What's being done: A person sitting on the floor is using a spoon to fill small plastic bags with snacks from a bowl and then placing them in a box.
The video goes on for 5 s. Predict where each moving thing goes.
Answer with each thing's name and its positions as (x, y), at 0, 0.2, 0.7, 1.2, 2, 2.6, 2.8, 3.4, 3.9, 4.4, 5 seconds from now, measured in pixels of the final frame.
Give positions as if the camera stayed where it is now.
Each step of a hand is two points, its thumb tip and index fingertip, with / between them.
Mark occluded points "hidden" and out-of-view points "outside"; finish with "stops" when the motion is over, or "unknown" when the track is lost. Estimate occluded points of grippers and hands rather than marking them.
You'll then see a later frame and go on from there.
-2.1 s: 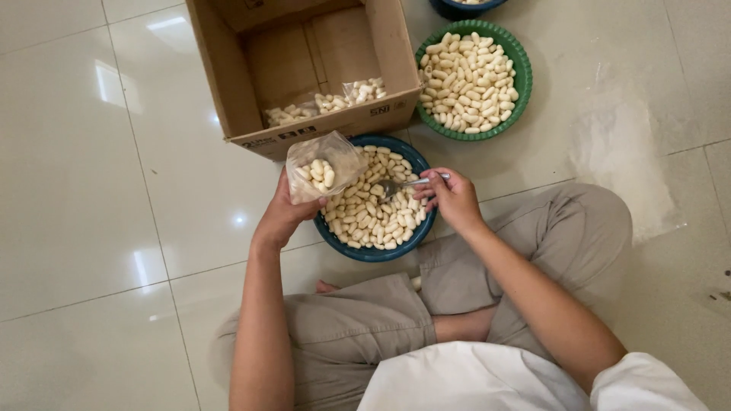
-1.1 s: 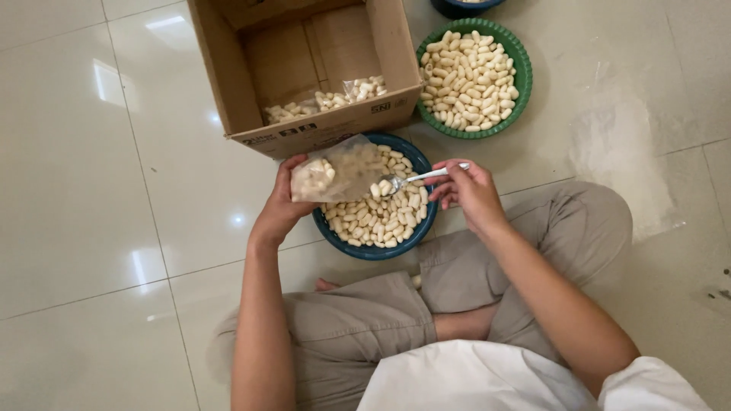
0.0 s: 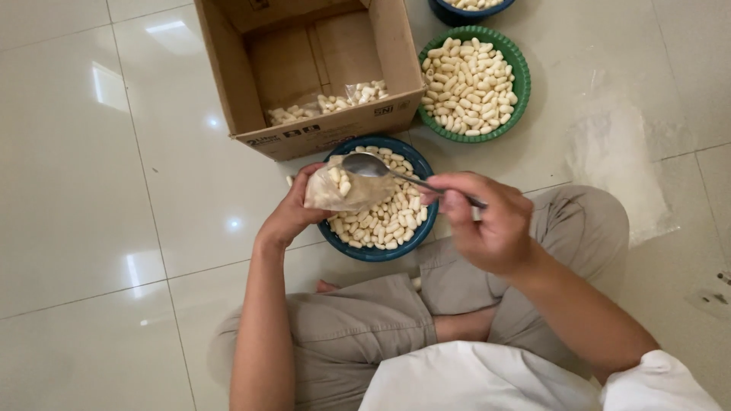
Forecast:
clear plastic snack bag: (345, 186) (341, 175) (332, 168) (331, 167) (332, 167) (336, 170) (343, 173) (340, 175) (334, 171) stops
metal spoon: (413, 182) (489, 164) (408, 190) (408, 181) (412, 175) (462, 156) (492, 139) (438, 162) (416, 191) (405, 195) (416, 185)
left hand: (340, 213)/(327, 165) (336, 209)/(319, 161) (331, 201)/(312, 158) (330, 199)/(312, 159) (330, 199)/(313, 158) (330, 197)/(313, 158) (325, 204)/(317, 161) (334, 204)/(318, 162) stops
right hand: (448, 190)/(432, 179) (552, 176)/(522, 166) (420, 183)/(413, 181) (434, 174)/(422, 174) (440, 167)/(427, 168) (500, 140)/(484, 143) (544, 120)/(525, 122) (485, 173)/(460, 163) (434, 185)/(426, 186) (424, 186)/(413, 189) (444, 169)/(430, 173)

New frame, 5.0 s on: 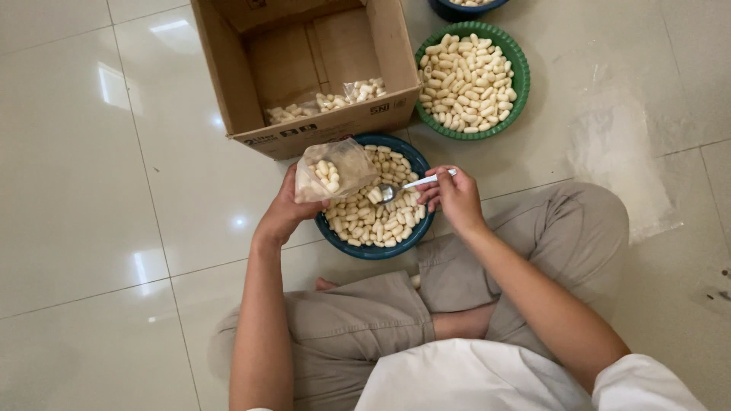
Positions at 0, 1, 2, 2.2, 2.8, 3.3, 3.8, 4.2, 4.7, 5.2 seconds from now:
metal spoon: (415, 184) (445, 153) (404, 181) (398, 186) (403, 183) (398, 188) (411, 180) (456, 159) (429, 154) (452, 151)
right hand: (443, 168)/(429, 172) (495, 139)/(472, 143) (422, 176)/(412, 177) (416, 184)/(402, 181) (431, 170)/(418, 173) (420, 178)/(407, 178) (437, 168)/(424, 170) (497, 139)/(482, 141) (471, 137)/(450, 143) (495, 154)/(474, 151)

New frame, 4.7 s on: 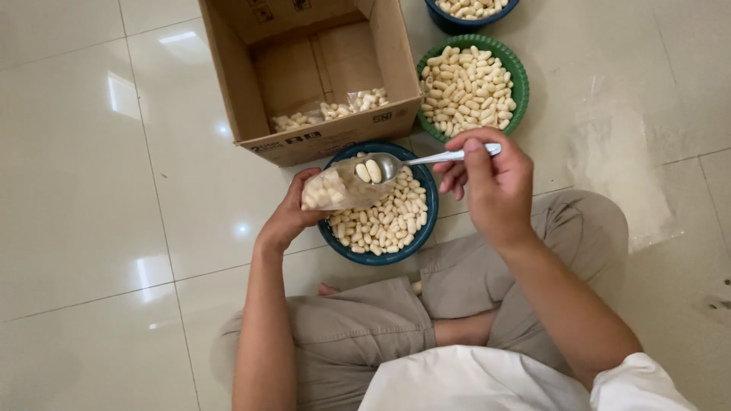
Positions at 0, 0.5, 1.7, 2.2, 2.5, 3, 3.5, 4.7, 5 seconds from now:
clear plastic snack bag: (344, 186) (342, 179) (336, 180) (339, 183) (342, 183) (346, 187) (337, 180) (325, 176) (327, 179)
metal spoon: (431, 159) (454, 157) (416, 186) (444, 181) (456, 175) (425, 176) (467, 178) (408, 194) (418, 188)
right hand: (472, 142)/(451, 148) (496, 160)/(475, 156) (442, 175)/(429, 177) (477, 165)/(464, 168) (497, 155)/(482, 160) (458, 169)/(441, 170) (521, 179)/(500, 179) (430, 184)/(418, 185) (445, 173)/(433, 177)

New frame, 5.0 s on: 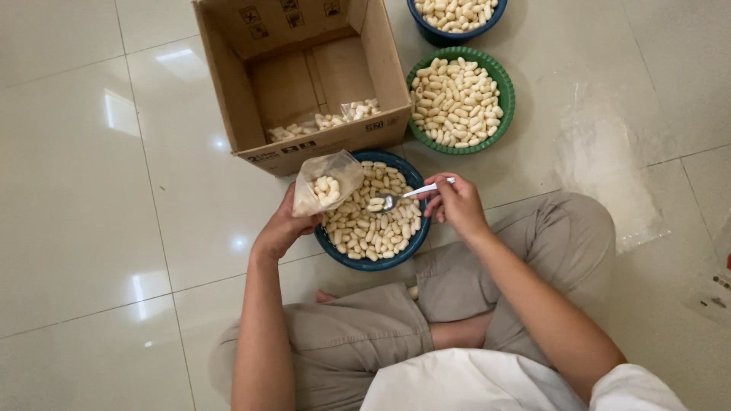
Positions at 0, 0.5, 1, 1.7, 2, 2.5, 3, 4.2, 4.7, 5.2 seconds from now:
clear plastic snack bag: (326, 184) (340, 193) (343, 194) (334, 186) (334, 186) (335, 187) (334, 189) (346, 196) (341, 200) (323, 190)
metal spoon: (415, 192) (465, 169) (398, 182) (409, 195) (389, 204) (396, 203) (407, 194) (468, 164) (398, 199) (413, 194)
left hand: (320, 221)/(310, 177) (324, 221)/(318, 184) (330, 221)/(322, 185) (327, 223)/(321, 183) (326, 224)/(320, 182) (327, 223)/(323, 183) (326, 226)/(323, 184) (334, 226)/(329, 183) (331, 235)/(329, 186) (327, 229)/(321, 190)
right hand: (440, 177)/(429, 181) (509, 142)/(495, 148) (426, 183)/(415, 180) (426, 187)/(419, 187) (406, 199)/(396, 198) (416, 193)/(405, 194) (429, 184)/(417, 186) (513, 144)/(497, 149) (431, 207)/(416, 196) (442, 187)/(432, 187)

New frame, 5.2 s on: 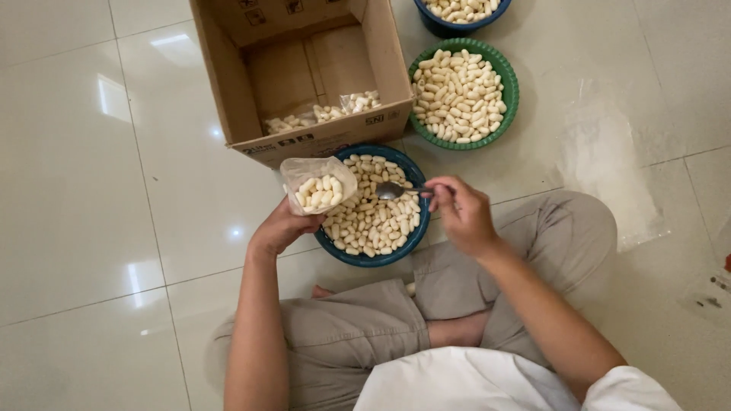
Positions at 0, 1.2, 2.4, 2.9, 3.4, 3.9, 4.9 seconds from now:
clear plastic snack bag: (319, 186) (323, 186) (333, 191) (315, 186) (312, 183) (312, 182) (347, 199)
metal spoon: (410, 191) (399, 195) (393, 168) (450, 163) (391, 200) (406, 192) (466, 158)
right hand: (440, 184)/(429, 184) (424, 185)/(411, 186) (428, 159)/(410, 160) (508, 163)/(483, 159) (410, 197)/(401, 196) (429, 180)/(418, 181) (514, 131)/(495, 140)

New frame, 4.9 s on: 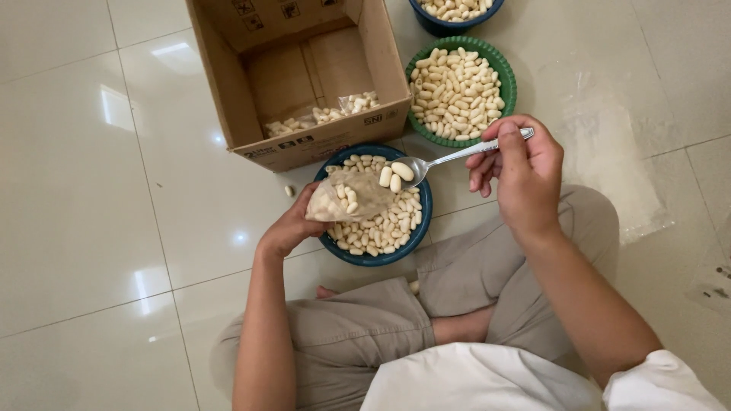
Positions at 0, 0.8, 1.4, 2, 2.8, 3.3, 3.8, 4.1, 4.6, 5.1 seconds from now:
clear plastic snack bag: (347, 198) (331, 186) (327, 185) (327, 186) (341, 193) (342, 194) (336, 190) stops
metal spoon: (463, 153) (446, 165) (397, 188) (407, 180) (462, 157) (377, 189) (465, 156) (411, 186) (405, 190) (428, 184)
left hand: (333, 223)/(330, 183) (328, 220)/(317, 176) (323, 220)/(314, 180) (322, 223)/(313, 177) (327, 223)/(324, 178) (327, 226)/(325, 178) (327, 222)/(316, 174) (323, 221)/(310, 173) stops
right hand: (509, 125)/(490, 135) (487, 170)/(469, 169) (418, 179)/(407, 180) (435, 166)/(422, 169) (510, 127)/(493, 138) (408, 194)/(391, 186) (522, 157)/(500, 155) (427, 184)/(420, 180) (429, 180)/(417, 182) (457, 169)/(444, 173)

